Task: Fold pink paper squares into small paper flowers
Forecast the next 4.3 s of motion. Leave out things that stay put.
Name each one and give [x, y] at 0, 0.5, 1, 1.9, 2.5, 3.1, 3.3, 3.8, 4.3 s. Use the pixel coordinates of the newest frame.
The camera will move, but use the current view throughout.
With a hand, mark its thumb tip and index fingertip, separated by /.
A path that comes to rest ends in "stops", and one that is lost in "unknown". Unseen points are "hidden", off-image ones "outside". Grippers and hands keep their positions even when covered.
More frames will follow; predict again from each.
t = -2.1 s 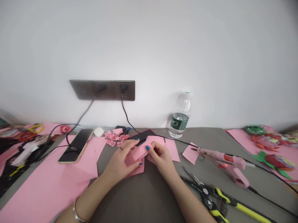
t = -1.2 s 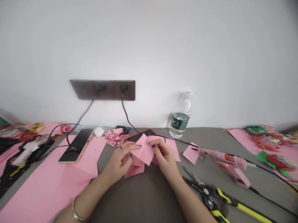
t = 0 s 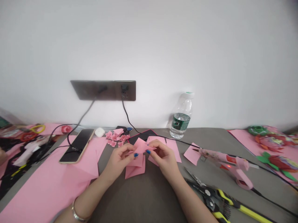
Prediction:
left hand: [137, 154]/[137, 154] [137, 156]/[144, 155] [135, 154]/[138, 153] [140, 153]/[139, 152] [139, 156]/[138, 152] [139, 158]/[140, 149] [141, 158]/[142, 150] [141, 157]/[142, 149] [140, 157]/[144, 151]
right hand: [148, 149]/[148, 150] [147, 148]/[148, 151] [146, 150]/[148, 150] [143, 152]/[144, 152] [142, 153]/[147, 152] [142, 155]/[143, 151] [142, 156]/[144, 152] [141, 154]/[142, 154] [142, 153]/[145, 147]

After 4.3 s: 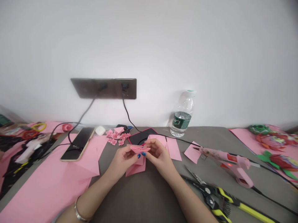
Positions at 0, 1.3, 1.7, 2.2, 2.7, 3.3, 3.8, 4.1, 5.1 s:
pink paper square being folded: [140, 149] [143, 152] [142, 153] [147, 165] [144, 158] [129, 142] [139, 150] [139, 158] [139, 153]
left hand: [141, 155]/[144, 149] [143, 156]/[138, 165] [140, 155]/[137, 167] [144, 162]/[136, 172] [142, 155]/[133, 166] [128, 142]/[128, 152] [142, 152]/[142, 156] [148, 161]/[149, 165] [146, 157]/[149, 161]
right hand: [143, 151]/[146, 145] [146, 148]/[148, 157] [144, 151]/[146, 159] [144, 152]/[148, 164] [146, 149]/[148, 160] [144, 149]/[149, 161] [145, 148]/[148, 153] [146, 149]/[149, 148] [146, 151]/[143, 143]

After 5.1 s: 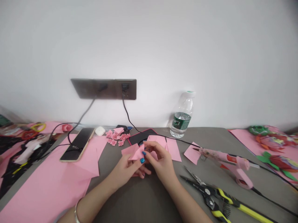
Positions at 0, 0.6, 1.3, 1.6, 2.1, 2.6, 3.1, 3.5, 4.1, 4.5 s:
left hand: [146, 157]/[149, 162] [142, 152]/[146, 162] [138, 149]/[141, 156] [137, 149]/[138, 159] [138, 151]/[141, 160] [140, 151]/[139, 150] [139, 150]/[139, 151] [141, 152]/[140, 152] [141, 154]/[140, 152] [139, 150]/[136, 150]
right hand: [145, 151]/[143, 144] [145, 152]/[143, 152] [143, 154]/[139, 158] [144, 156]/[137, 159] [142, 151]/[143, 156] [141, 152]/[143, 158] [141, 154]/[142, 156] [140, 157]/[141, 158] [140, 156]/[143, 157] [145, 152]/[144, 153]

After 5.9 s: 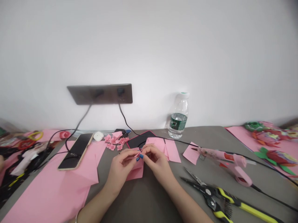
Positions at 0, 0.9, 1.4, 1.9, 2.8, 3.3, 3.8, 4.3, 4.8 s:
pink paper square being folded: [140, 154] [139, 157] [141, 158] [141, 159] [142, 162] [142, 164] [137, 157] [136, 158] [138, 155]
left hand: [138, 157]/[140, 153] [140, 156]/[138, 156] [141, 158]/[139, 158] [139, 157]/[139, 158] [140, 159]/[140, 161] [142, 158]/[139, 166] [135, 151]/[133, 156] [135, 151]/[134, 155] [139, 154]/[139, 154]

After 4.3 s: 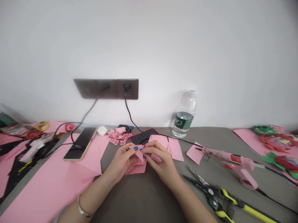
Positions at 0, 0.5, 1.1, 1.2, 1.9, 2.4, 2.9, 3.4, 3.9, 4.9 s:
pink paper square being folded: [139, 153] [142, 151] [141, 152] [141, 151] [143, 156] [143, 157] [142, 155] [143, 151] [143, 160] [140, 154]
left hand: [139, 146]/[137, 150] [142, 150]/[143, 150] [144, 155]/[144, 148] [144, 154]/[145, 148] [146, 156]/[141, 148] [145, 155]/[146, 155] [145, 155]/[142, 159] [144, 152]/[145, 153] [144, 155]/[143, 157] [143, 153]/[145, 151]
right hand: [146, 153]/[140, 154] [146, 151]/[147, 155] [146, 149]/[148, 155] [145, 150]/[148, 154] [145, 151]/[148, 158] [146, 152]/[150, 160] [146, 152]/[149, 160] [148, 149]/[148, 152] [146, 153]/[144, 153] [144, 152]/[147, 157]

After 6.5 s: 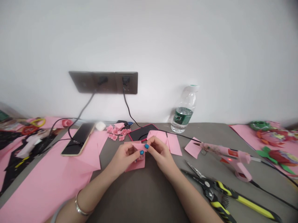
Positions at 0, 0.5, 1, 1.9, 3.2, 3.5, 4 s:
left hand: [144, 152]/[144, 148] [142, 147]/[140, 150] [142, 148]/[139, 155] [141, 146]/[141, 148] [139, 144]/[138, 148] [143, 148]/[140, 155] [137, 147]/[133, 157]
right hand: [145, 144]/[148, 148] [145, 145]/[148, 150] [145, 145]/[148, 150] [146, 148]/[142, 147] [142, 147]/[143, 154] [143, 148]/[143, 156] [143, 151]/[143, 157]

